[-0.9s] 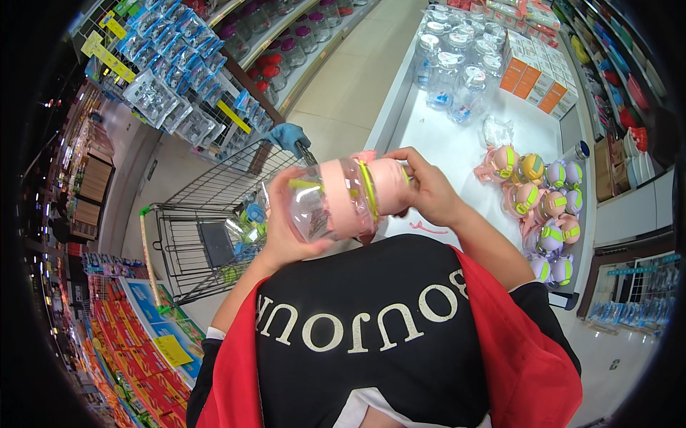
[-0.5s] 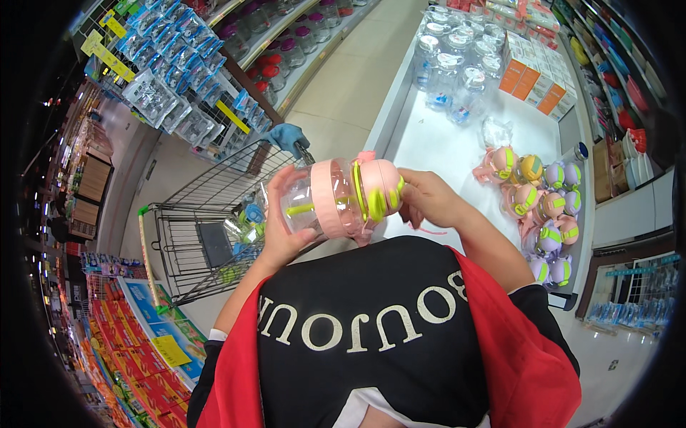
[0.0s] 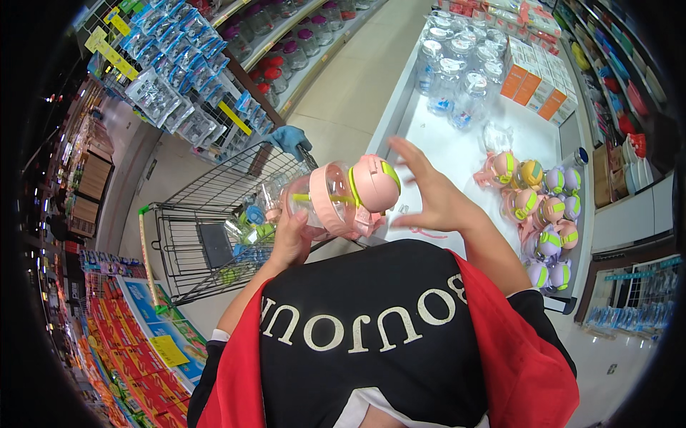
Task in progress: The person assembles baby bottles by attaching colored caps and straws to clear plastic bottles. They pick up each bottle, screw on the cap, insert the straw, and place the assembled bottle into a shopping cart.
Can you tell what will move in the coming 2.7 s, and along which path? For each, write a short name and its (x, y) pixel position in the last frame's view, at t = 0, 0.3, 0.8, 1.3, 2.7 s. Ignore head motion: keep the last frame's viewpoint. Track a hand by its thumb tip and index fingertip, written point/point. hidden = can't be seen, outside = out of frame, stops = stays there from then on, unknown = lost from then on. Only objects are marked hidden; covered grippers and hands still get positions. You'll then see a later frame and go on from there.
clear bottle with pink and green cap: (341, 197) (343, 199) (351, 203) (572, 140) (453, 238)
pink cloth: hidden hidden hidden (354, 206) (332, 202)
left hand: (303, 212)/(306, 178) (305, 208)/(314, 180) (332, 233)/(309, 171) (308, 208)/(316, 198) (178, 255)/(181, 251)
right hand: (390, 208)/(390, 145) (396, 209)/(387, 158) (391, 226)/(386, 173) (573, 173)/(612, 158) (370, 203)/(377, 200)

